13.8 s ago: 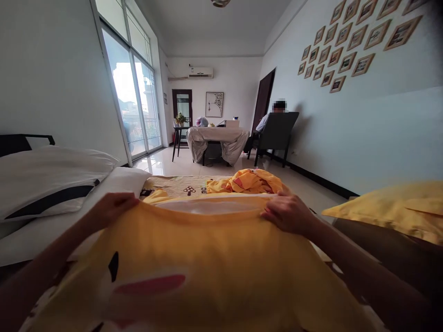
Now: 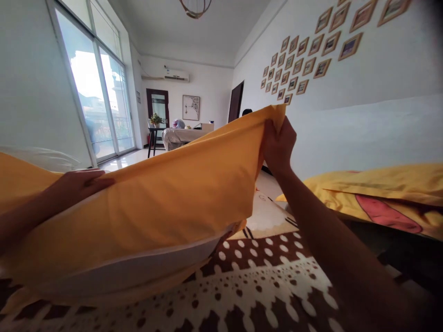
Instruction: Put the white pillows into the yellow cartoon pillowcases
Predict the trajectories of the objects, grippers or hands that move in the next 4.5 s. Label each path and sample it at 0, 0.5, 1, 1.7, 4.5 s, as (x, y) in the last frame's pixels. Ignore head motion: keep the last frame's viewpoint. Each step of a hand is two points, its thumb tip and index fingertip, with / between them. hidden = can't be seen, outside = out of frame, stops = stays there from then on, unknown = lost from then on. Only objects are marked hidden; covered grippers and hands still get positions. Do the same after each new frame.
yellow cartoon pillowcase: (149, 212) (130, 205) (155, 204) (174, 205) (102, 237)
white pillow: (132, 272) (119, 291) (127, 271) (150, 275) (123, 266)
right hand: (272, 117)/(270, 128) (250, 135)/(249, 142) (224, 117)/(227, 125) (231, 201)/(230, 203) (191, 225)/(196, 225)

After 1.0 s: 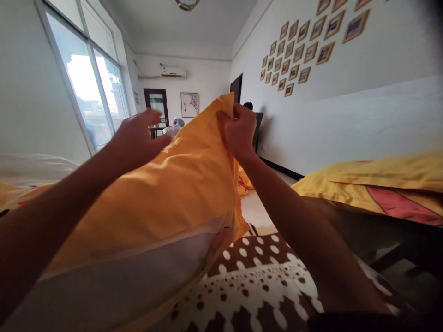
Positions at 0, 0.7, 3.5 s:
yellow cartoon pillowcase: (152, 207) (172, 208) (100, 244)
white pillow: (125, 281) (149, 284) (124, 272)
left hand: (168, 138)/(161, 118) (228, 103)/(212, 116) (100, 198)/(102, 202)
right hand: (221, 111)/(224, 119) (233, 200)/(233, 202) (192, 227)/(198, 226)

